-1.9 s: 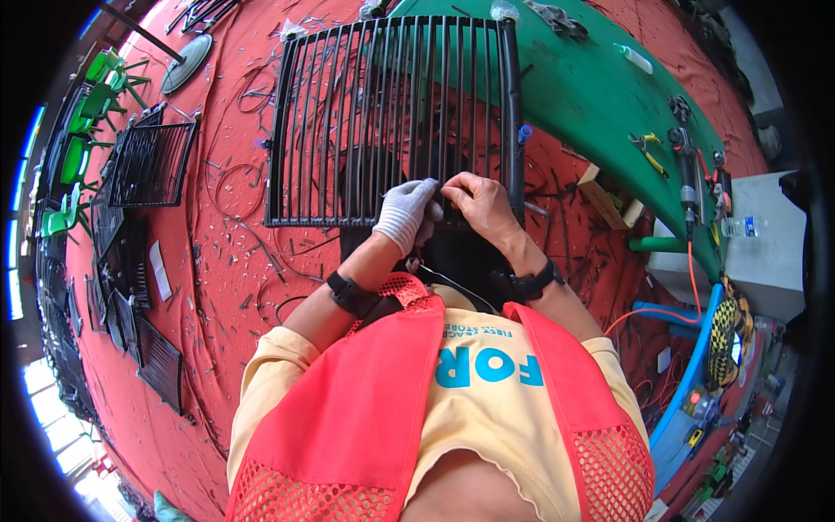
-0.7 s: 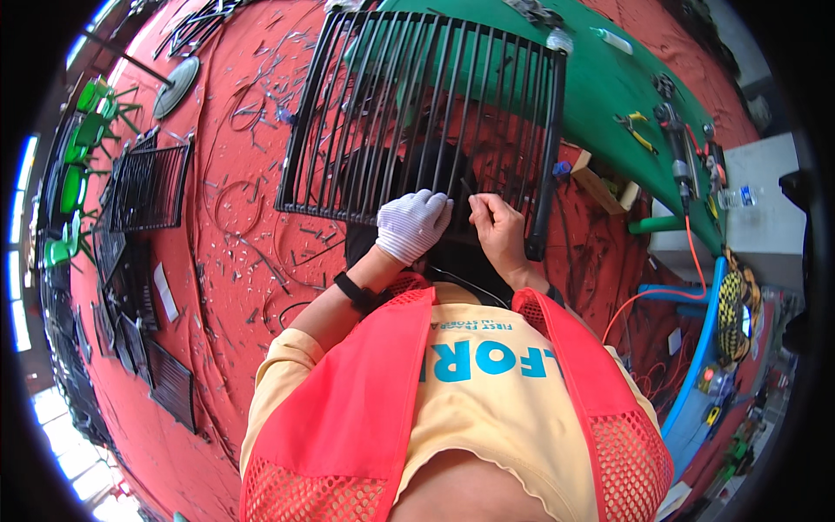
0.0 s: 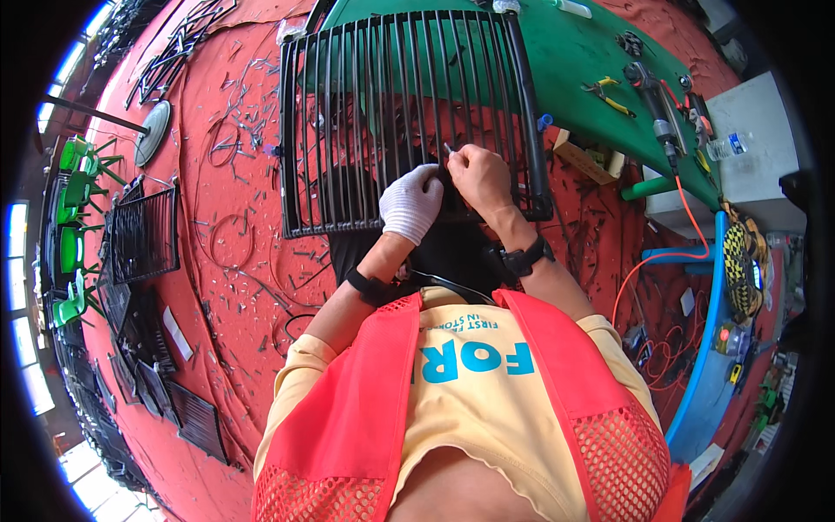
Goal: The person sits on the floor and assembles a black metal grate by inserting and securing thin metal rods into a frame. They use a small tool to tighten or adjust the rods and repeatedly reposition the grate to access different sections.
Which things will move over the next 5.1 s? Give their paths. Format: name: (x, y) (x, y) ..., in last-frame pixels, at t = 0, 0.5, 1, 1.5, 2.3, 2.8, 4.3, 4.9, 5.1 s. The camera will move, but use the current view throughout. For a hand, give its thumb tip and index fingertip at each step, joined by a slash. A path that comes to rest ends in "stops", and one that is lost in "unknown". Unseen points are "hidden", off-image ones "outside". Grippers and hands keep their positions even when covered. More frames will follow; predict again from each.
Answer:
black metal grate: (408, 117) (405, 117) (397, 118) stops
small thin metal tool: (449, 150) (439, 147) (429, 145) (419, 143) (403, 137) (393, 133) hidden hidden (367, 126)
left hand: (436, 175)/(434, 167) (434, 163)/(436, 169) (407, 189)/(397, 187) (402, 178)/(400, 174) (391, 169)/(391, 170) (367, 158)/(375, 150) (350, 196)/(358, 192) (348, 179)/(357, 177) (350, 177)/(362, 181)
right hand: (453, 152)/(459, 161) (442, 171)/(447, 175) (444, 192)/(444, 174) (425, 153)/(428, 154) (406, 171)/(408, 158) (397, 139)/(403, 139) (363, 190)/(368, 183) (370, 161)/(377, 163) (370, 137)/(376, 149)

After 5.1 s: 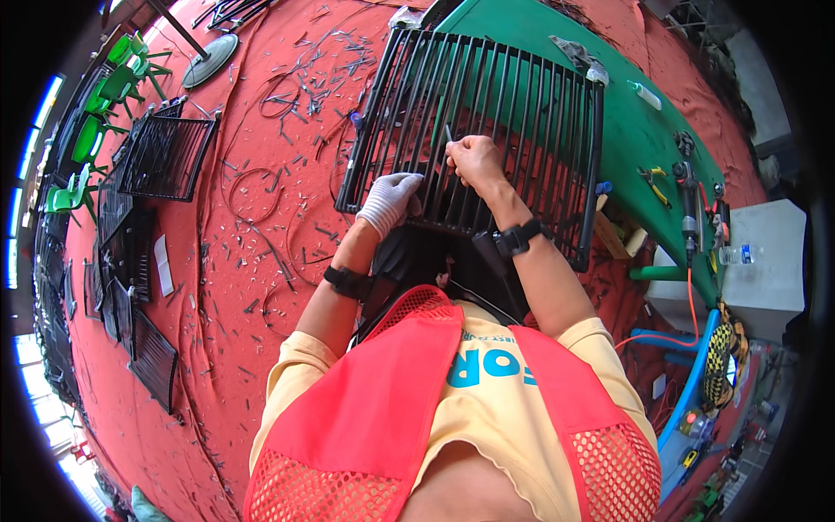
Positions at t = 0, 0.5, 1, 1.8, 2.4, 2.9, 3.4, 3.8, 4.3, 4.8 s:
left hand: (420, 175)/(426, 183) (414, 168)/(417, 181) (381, 165)/(392, 161) (359, 182)/(369, 184) (367, 167)/(371, 181) (334, 181)/(345, 177) (307, 188)/(319, 184) (350, 196)/(354, 188) (362, 203)/(357, 189) (364, 206)/(357, 190)
right hand: (450, 146)/(450, 159) (428, 183)/(434, 180) (417, 146)/(424, 155) (380, 188)/(386, 184) (385, 152)/(388, 159) (360, 185)/(361, 167) (361, 162)/(365, 172) (367, 169)/(369, 178) (366, 190)/(373, 199) (369, 201)/(378, 208)

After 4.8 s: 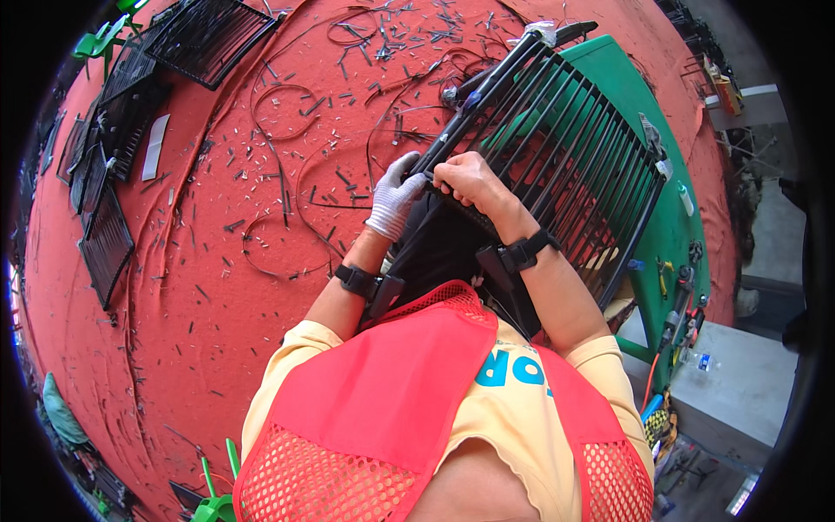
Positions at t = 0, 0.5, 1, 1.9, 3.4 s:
right hand: (436, 175)/(440, 186) (435, 168)/(443, 183) (437, 171)/(443, 185) (456, 155)/(455, 163) (441, 173)/(450, 182)

